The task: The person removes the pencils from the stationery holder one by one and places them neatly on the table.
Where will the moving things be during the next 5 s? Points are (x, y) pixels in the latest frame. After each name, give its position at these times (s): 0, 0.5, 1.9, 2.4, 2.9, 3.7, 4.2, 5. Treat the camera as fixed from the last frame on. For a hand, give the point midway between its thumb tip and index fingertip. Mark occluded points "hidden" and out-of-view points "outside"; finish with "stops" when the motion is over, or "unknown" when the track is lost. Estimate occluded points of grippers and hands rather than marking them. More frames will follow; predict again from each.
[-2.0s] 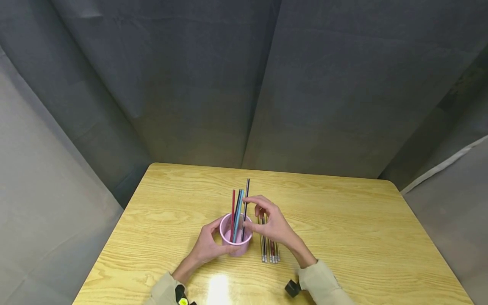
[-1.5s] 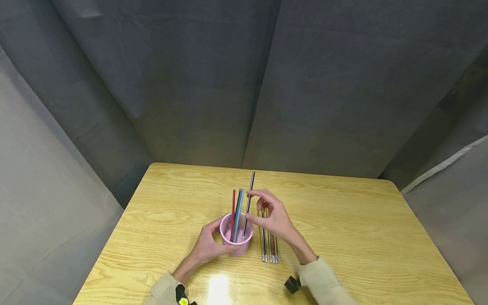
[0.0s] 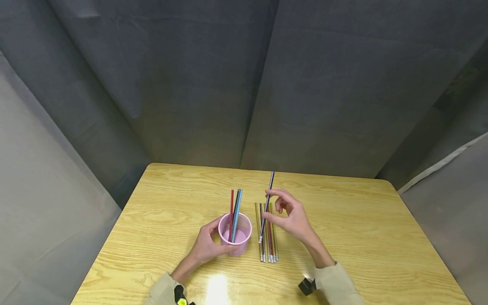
dark blue pencil: (267, 207) (273, 212) (281, 226) (279, 230) stops
right hand: (275, 203) (281, 207) (288, 219) (287, 223) (285, 224) (284, 222) (284, 222) (282, 216)

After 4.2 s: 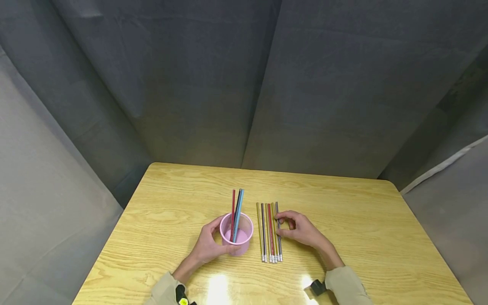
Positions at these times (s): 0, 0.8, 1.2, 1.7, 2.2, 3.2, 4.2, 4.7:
light blue pencil: (239, 216) (239, 216) (239, 216) (239, 216) (239, 216) (241, 216) (247, 210) (249, 207)
right hand: (285, 223) (283, 216) (272, 219) (257, 218) (252, 217) (253, 215) (257, 208) (257, 206)

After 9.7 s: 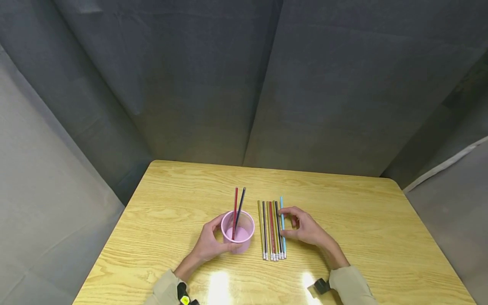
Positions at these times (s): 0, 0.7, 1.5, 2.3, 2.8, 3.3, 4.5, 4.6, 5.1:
black pencil: (239, 213) (239, 213) (239, 213) (239, 213) (239, 213) (239, 213) (244, 212) (245, 211) (254, 207)
right hand: (289, 220) (289, 220) (288, 217) (271, 211) (261, 210) (256, 211) (259, 208) (260, 206) (267, 199)

